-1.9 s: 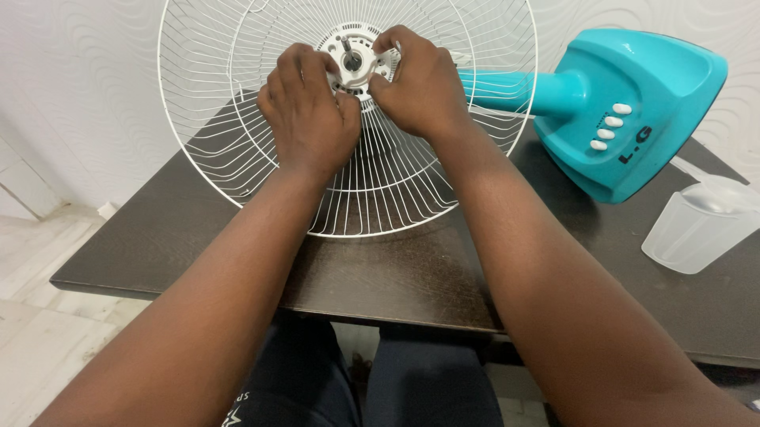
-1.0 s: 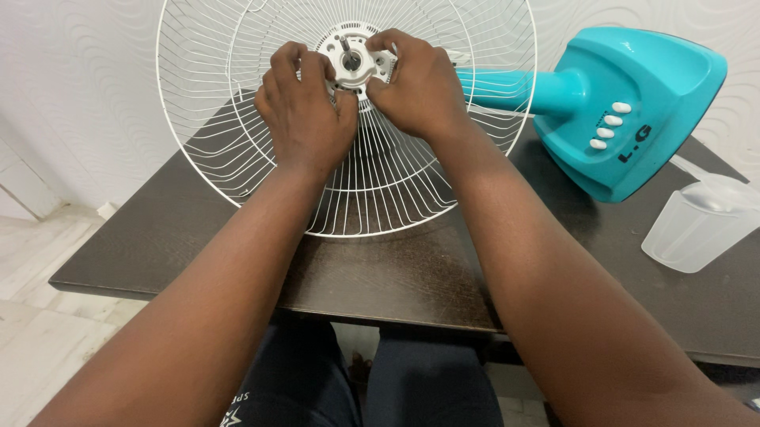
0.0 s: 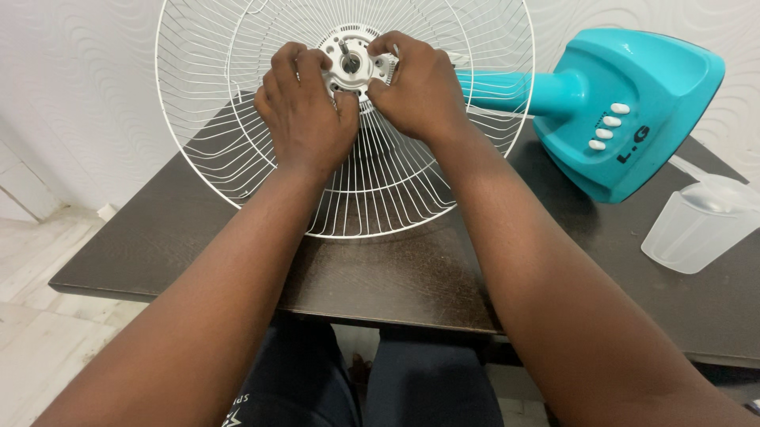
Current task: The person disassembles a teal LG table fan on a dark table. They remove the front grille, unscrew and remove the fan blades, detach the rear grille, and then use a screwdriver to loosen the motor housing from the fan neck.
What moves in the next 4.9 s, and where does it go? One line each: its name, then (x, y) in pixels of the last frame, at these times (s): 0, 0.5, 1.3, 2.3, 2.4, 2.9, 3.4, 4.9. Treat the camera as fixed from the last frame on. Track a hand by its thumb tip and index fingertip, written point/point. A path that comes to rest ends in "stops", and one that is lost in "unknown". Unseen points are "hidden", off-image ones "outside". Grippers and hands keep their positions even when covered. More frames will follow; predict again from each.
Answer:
white wire fan grille: (349, 74) (349, 74) (351, 73) (352, 74) (354, 76) (352, 78) (350, 78) (355, 100)
white plastic locking nut: (350, 66) (346, 64) (345, 67) (336, 68) (341, 69) (343, 71) (337, 70) (340, 99)
yellow-handled screwdriver: hidden (440, 147) (511, 164) (445, 150) (441, 143) (437, 149) (430, 150) (437, 150)
white fan motor housing: hidden hidden (380, 76) (374, 76) (376, 78) (373, 81) (372, 79) (373, 94)
left hand: (341, 98)/(320, 60) (341, 99)/(329, 49) (358, 74)/(339, 57) (346, 60)/(335, 58) (347, 61)/(337, 56) (367, 88)/(339, 47) (369, 77)/(336, 30) (366, 102)/(332, 80)
right hand: (374, 84)/(375, 51) (390, 72)/(394, 51) (532, 86)/(523, 110) (449, 60)/(414, 82) (448, 60)/(412, 80) (452, 57)/(400, 78) (455, 62)/(406, 83) (460, 75)/(414, 91)

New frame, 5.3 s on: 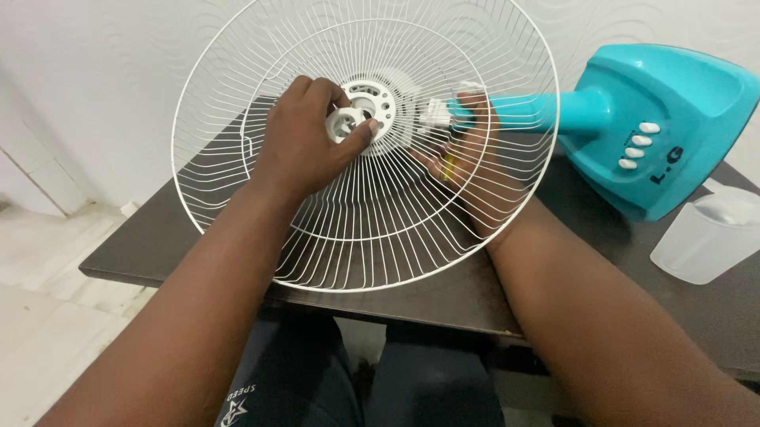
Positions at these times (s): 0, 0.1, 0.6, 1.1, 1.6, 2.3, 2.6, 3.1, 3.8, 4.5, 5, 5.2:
white wire fan grille: (362, 116) (361, 117) (349, 120) (349, 122) (360, 120) (363, 113) (362, 117) (359, 141) (365, 127) (420, 46) (616, 6) (675, 7)
white plastic locking nut: (347, 125) (344, 127) (339, 124) (339, 123) (353, 124) (356, 114) (358, 107) (371, 106) (471, 88) outside outside outside
yellow-handled screwdriver: (449, 164) (448, 163) (445, 161) (452, 159) (453, 173) (552, 206) (562, 211) (486, 192) (502, 185) (731, 213) outside outside
left hand: (371, 130)/(339, 108) (371, 133)/(340, 113) (365, 130)/(334, 125) (363, 126)/(329, 126) (376, 126)/(345, 123) (384, 122)/(354, 107) (376, 98)/(364, 95) (380, 96)/(381, 88) (430, 116)/(409, 90) (519, 53)/(503, 12) (749, 7)/outside outside/(745, 10)
right hand: (466, 87)/(420, 100) (467, 87)/(421, 100) (468, 88)/(422, 99) (470, 89)/(426, 97) (464, 112)/(426, 122) (577, 90)/(539, 126) (566, 80)/(584, 93) (438, 84)/(430, 120) (479, 91)/(482, 100) outside outside outside

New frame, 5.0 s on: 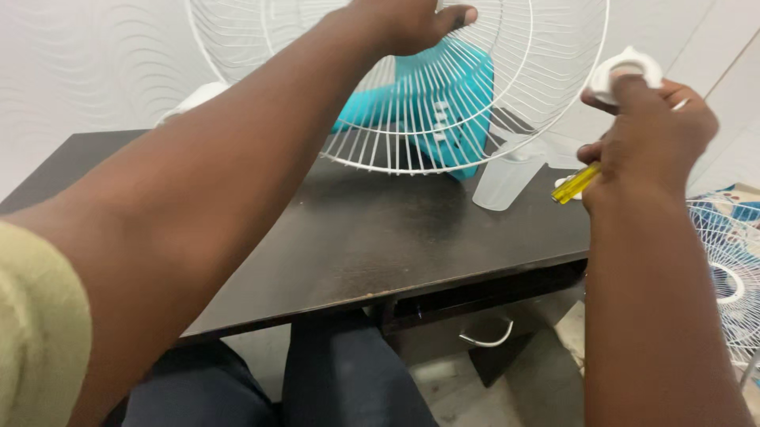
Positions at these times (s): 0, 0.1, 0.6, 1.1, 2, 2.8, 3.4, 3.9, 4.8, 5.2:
white wire fan grille: (404, 18) (444, 17) (550, 33) (564, 42) (570, 67) (557, 146) (536, 145) stops
white plastic locking nut: (626, 76) (651, 83) (667, 146) (688, 156) (680, 174) (665, 200) (676, 190) (612, 161) (564, 183) (564, 183)
yellow-handled screwdriver: (579, 181) (601, 186) (614, 210) (626, 214) (625, 217) (621, 244) (652, 265) hidden hidden hidden
teal fan base with neck: (433, 104) (433, 104) (433, 104) (433, 104) (413, 100) (404, 101) (404, 99) (400, 98) stops
white fan motor housing: (196, 104) (196, 104) (196, 104) (196, 104) (172, 114) (161, 115) (153, 113) (143, 115) (133, 114) (143, 123)
left hand: (474, 15)/(444, 8) (504, 29)/(479, 17) (579, 62)/(580, 30) unknown
right hand: (625, 71)/(637, 81) (657, 80)/(645, 99) (678, 146)/(655, 151) (699, 167)/(669, 173) (687, 184)/(660, 181) (671, 213)/(662, 207) (672, 190)/(668, 204) (608, 162)/(639, 176) (574, 141)/(584, 152) (515, 50)/(525, 50)

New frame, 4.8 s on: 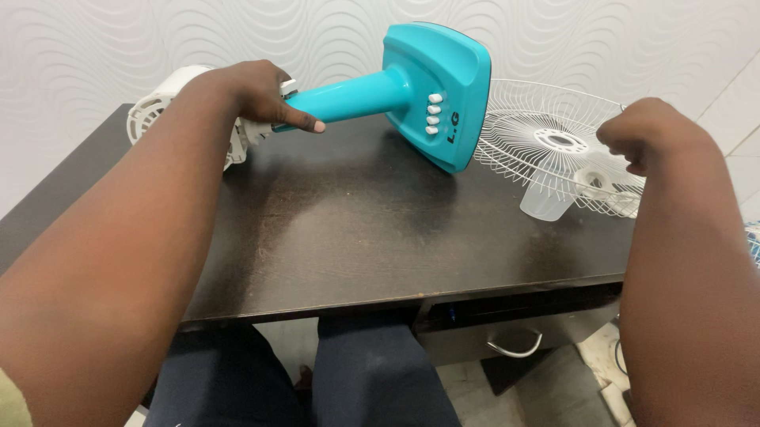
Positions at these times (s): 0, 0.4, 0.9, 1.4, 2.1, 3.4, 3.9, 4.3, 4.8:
teal fan base with neck: (422, 95) (422, 96) (425, 92) (425, 94) (424, 97) (423, 96) (421, 95) (418, 96) (437, 91)
white fan motor housing: (166, 107) (178, 115) (206, 133) (201, 137) (190, 137) (187, 125) (180, 121) (174, 121) (162, 121)
left hand: (316, 140)/(278, 111) (318, 95)/(284, 81) (240, 105)/(228, 88) (230, 107)/(218, 88) (221, 110)/(211, 87) (213, 121)/(167, 79) (199, 116)/(159, 76) (192, 113)/(155, 74) (182, 124)/(141, 78)
right hand: (610, 140)/(621, 151) (547, 41)/(559, 42) (456, 85)/(491, 84) (453, 80)/(485, 77) (453, 78)/(485, 77) (457, 76)/(485, 77) (453, 78)/(480, 78) (450, 79)/(479, 79) (470, 73)/(500, 72)

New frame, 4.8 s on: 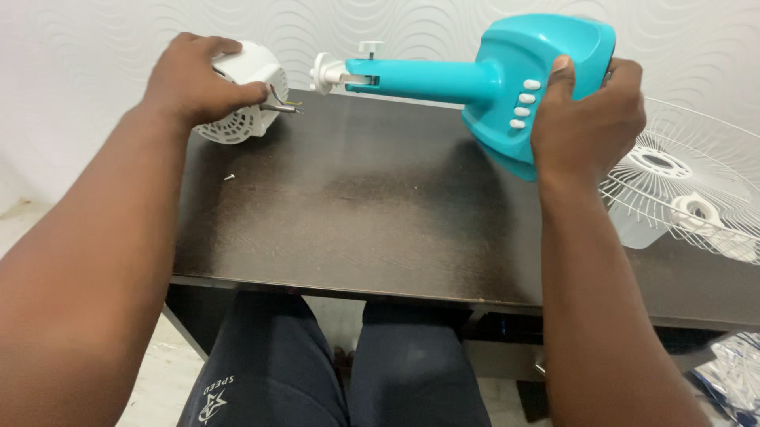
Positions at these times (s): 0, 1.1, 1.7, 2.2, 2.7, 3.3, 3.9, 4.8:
yellow-handled screwdriver: hidden hidden (364, 168) (327, 108) (327, 111) (327, 95) (328, 103) (316, 103)
teal fan base with neck: (519, 88) (487, 89) (474, 102) stops
white fan motor housing: (243, 95) (277, 102) (272, 108) (261, 107) (261, 105) (263, 106) (254, 107) (251, 105)
left hand: (260, 99)/(230, 52) (305, 86)/(272, 63) (239, 73)/(229, 108) (226, 63)/(230, 97) (223, 53)/(203, 56) (225, 58)/(206, 72) (218, 55)/(214, 52) (214, 56)/(198, 49)
right hand: (562, 70)/(597, 71) (498, 81)/(555, 63) (317, 102)/(326, 102) (312, 121)/(324, 108) (311, 128)/(324, 110) (311, 105)/(320, 89) (313, 121)/(316, 104) (308, 114)/(311, 71)

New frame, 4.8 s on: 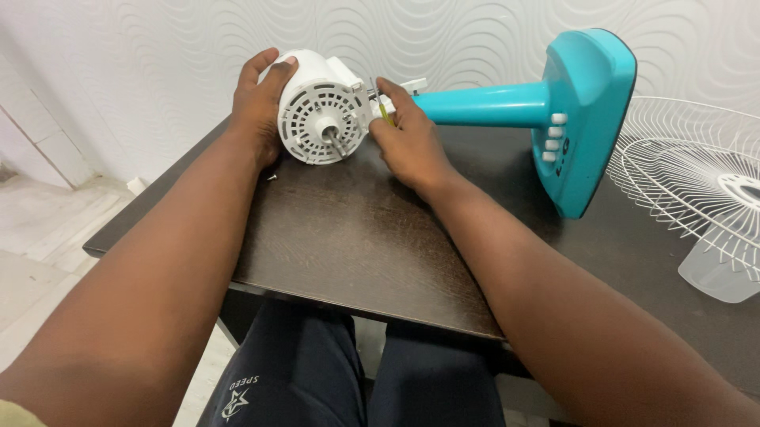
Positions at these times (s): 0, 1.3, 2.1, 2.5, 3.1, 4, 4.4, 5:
yellow-handled screwdriver: (384, 109) (365, 116) (357, 118) (365, 119) (370, 119) (366, 92) (366, 91) (355, 104)
left hand: (289, 60)/(274, 52) (288, 63)/(267, 56) (295, 66)/(272, 55) (297, 65)/(271, 55) (300, 64)/(271, 55) (309, 65)/(274, 57) stops
right hand: (375, 120)/(381, 76) (362, 127)/(371, 113) (369, 122)/(371, 123) (363, 122)/(370, 117) (367, 125)/(375, 114) (349, 111)/(362, 110) (352, 112)/(363, 110) (352, 114)/(360, 98)

